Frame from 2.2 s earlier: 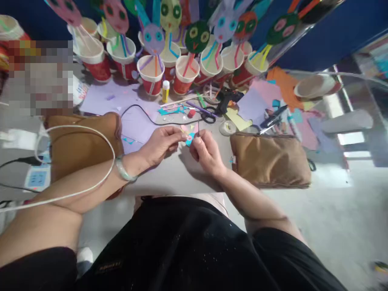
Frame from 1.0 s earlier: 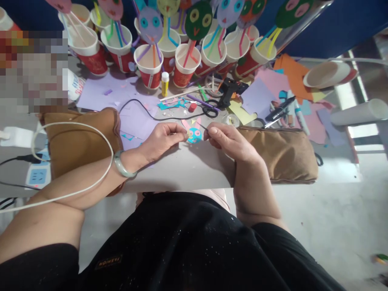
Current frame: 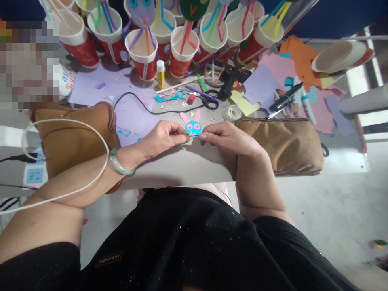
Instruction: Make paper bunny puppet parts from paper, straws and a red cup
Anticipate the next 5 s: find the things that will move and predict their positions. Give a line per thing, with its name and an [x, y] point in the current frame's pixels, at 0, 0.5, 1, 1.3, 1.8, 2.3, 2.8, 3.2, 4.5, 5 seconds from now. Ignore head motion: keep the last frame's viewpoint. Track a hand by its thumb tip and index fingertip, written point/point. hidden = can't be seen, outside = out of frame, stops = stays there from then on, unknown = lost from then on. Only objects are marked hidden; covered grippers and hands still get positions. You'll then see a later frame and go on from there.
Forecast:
small purple-handled thread snips: [199, 136] [199, 137] [198, 136] [204, 119] [195, 123] [202, 128] [202, 129] [201, 128] [198, 127] [198, 121]
small yellow paper piece: [190, 138] [191, 139] [190, 139] [188, 130] [188, 125] [189, 130] [188, 130] [188, 130] [189, 133] [183, 123]
left hand: [191, 140]/[187, 141] [191, 141]/[186, 142] [191, 142]/[186, 143] [194, 132]/[185, 133] [191, 124]/[183, 128] [190, 129]/[186, 131] [189, 129]/[185, 130] [189, 129]/[185, 131] [191, 135]/[184, 136] [191, 122]/[179, 128]
right hand: [195, 138]/[203, 146] [194, 140]/[204, 147] [195, 140]/[205, 146] [205, 116]/[206, 133] [193, 123]/[198, 135] [186, 131]/[194, 132] [190, 132]/[193, 132] [192, 133]/[194, 134] [187, 134]/[195, 135] [202, 115]/[195, 131]

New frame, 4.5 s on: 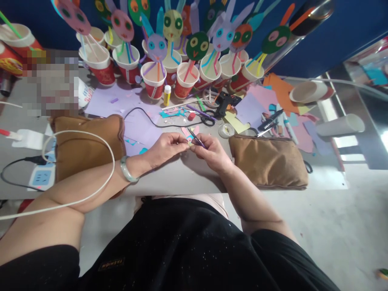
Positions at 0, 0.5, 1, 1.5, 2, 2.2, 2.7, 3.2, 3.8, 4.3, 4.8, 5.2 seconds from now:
small yellow paper piece: [190, 145] [185, 136] [187, 137] [187, 139] [187, 142] [188, 141] [189, 142] [188, 142] [188, 142] [188, 138] [187, 140] [187, 141]
left hand: [191, 146]/[186, 147] [192, 135]/[181, 140] [190, 136]/[183, 140] [187, 141]/[183, 142] [189, 144]/[183, 144] [190, 145]/[184, 145] [189, 146]/[184, 145] [189, 145]/[184, 146] [190, 144]/[185, 144] [192, 141]/[185, 141] [189, 142]/[184, 143] [189, 143]/[184, 143]
right hand: [188, 145]/[194, 147] [202, 130]/[194, 143] [192, 138]/[186, 147] [198, 133]/[193, 144] [199, 140]/[193, 151] [200, 139]/[194, 150] [199, 140]/[194, 153] [198, 140]/[194, 153] [197, 139]/[194, 152] stops

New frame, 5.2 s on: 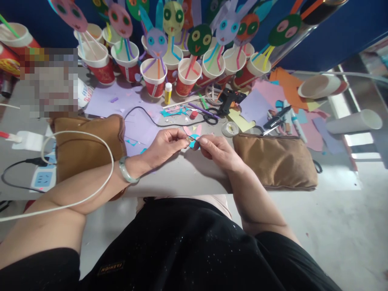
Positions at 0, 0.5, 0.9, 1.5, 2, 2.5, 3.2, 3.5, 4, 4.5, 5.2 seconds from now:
small purple-handled thread snips: [196, 141] [196, 141] [196, 141] [203, 132] [203, 125] [203, 122] [190, 134] [193, 132] [211, 107] [209, 117] [211, 119]
small yellow paper piece: [189, 141] [189, 141] [189, 141] [187, 133] [185, 132] [181, 127] [180, 126] [183, 124] [182, 117] [193, 126] [194, 129]
left hand: [191, 144]/[186, 144] [190, 144]/[185, 145] [191, 143]/[186, 144] [188, 135]/[183, 137] [189, 134]/[182, 137] [182, 131]/[176, 131] [183, 125]/[180, 127] [185, 123]/[178, 127] [184, 116]/[182, 121] [195, 128]/[190, 135] [197, 132]/[191, 133]
right hand: [200, 137]/[195, 151] [199, 138]/[195, 151] [198, 137]/[195, 151] [195, 134]/[201, 139] [204, 129]/[204, 122] [203, 128]/[201, 121] [191, 140]/[187, 133] [194, 137]/[191, 130] [200, 110]/[199, 121] [193, 122]/[199, 129] [194, 125]/[200, 131]

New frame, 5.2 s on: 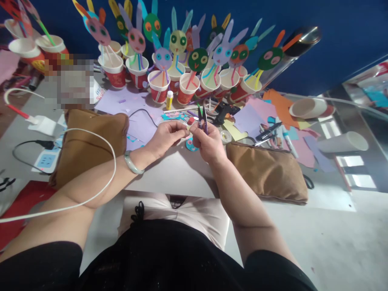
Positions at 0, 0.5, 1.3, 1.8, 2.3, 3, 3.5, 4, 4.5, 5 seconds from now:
small purple-handled thread snips: [203, 121] [200, 121] [187, 129] [187, 129] [188, 128] [187, 129] [197, 120] [194, 129] stops
left hand: [190, 132]/[185, 133] [185, 125]/[181, 126] [186, 125]/[181, 128] [186, 125]/[183, 128] [187, 124]/[183, 130] [188, 124]/[182, 130] [186, 126]/[182, 130] [187, 127]/[182, 129] stops
right hand: [187, 124]/[194, 133] [208, 113]/[194, 130] [187, 129]/[183, 137] [188, 129]/[183, 138] [187, 128]/[184, 138] [188, 129]/[182, 137] [200, 120]/[193, 133] [196, 121]/[189, 139] [197, 122]/[189, 141] [194, 123]/[190, 140]

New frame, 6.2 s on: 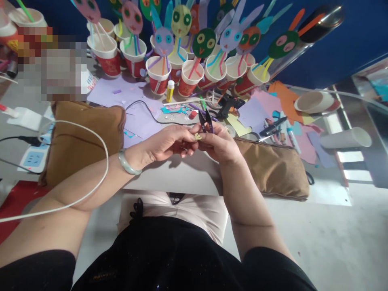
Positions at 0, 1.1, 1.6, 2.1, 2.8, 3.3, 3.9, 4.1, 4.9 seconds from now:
small purple-handled thread snips: [207, 124] [210, 119] [208, 117] [208, 117] [192, 129] [192, 126] [192, 126] [193, 126] [198, 123]
small yellow paper piece: [198, 137] [194, 128] [193, 126] [193, 126] [190, 121] [189, 120] [190, 121] [190, 121] [187, 120]
left hand: [197, 141]/[195, 140] [193, 133]/[192, 133] [194, 129]/[189, 132] [194, 131]/[190, 130] [191, 123]/[185, 125] [195, 123]/[186, 128] [196, 122]/[186, 130] [197, 122]/[187, 128] [187, 123]/[182, 124]
right hand: [195, 135]/[194, 133] [194, 126]/[200, 130] [194, 126]/[198, 129] [193, 124]/[200, 129] [192, 128]/[186, 135] [191, 127]/[185, 136] [190, 126]/[183, 136] [191, 126]/[183, 135] [205, 115]/[194, 135]

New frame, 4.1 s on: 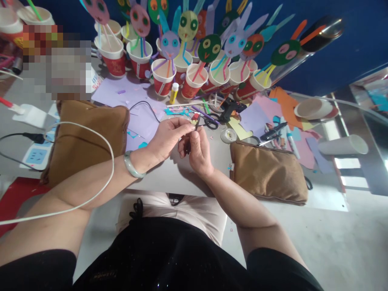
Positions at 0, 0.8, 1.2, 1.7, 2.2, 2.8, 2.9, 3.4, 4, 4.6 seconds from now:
small purple-handled thread snips: [196, 129] [202, 125] [200, 131] [200, 131] [199, 131] [218, 125] [216, 129] [213, 123] [211, 124] [207, 131]
small yellow paper piece: [194, 123] [192, 122] [194, 128] [194, 129] [193, 128] [195, 130] [194, 130] [196, 130] [196, 133] [196, 138]
left hand: [201, 125]/[191, 130] [191, 125]/[186, 126] [191, 131]/[186, 132] [192, 131]/[186, 132] [192, 132]/[186, 132] [194, 130]/[191, 134] [193, 130]/[190, 135] [191, 126]/[191, 133] [192, 134]/[190, 137] [186, 140]/[191, 141]
right hand: [195, 128]/[186, 137] [210, 118]/[197, 137] [204, 126]/[198, 143] [203, 126]/[197, 144] [202, 125]/[196, 144] [195, 135]/[204, 131] [195, 136]/[202, 129] [196, 130]/[202, 134] [198, 131]/[202, 135] [198, 138]/[209, 141]

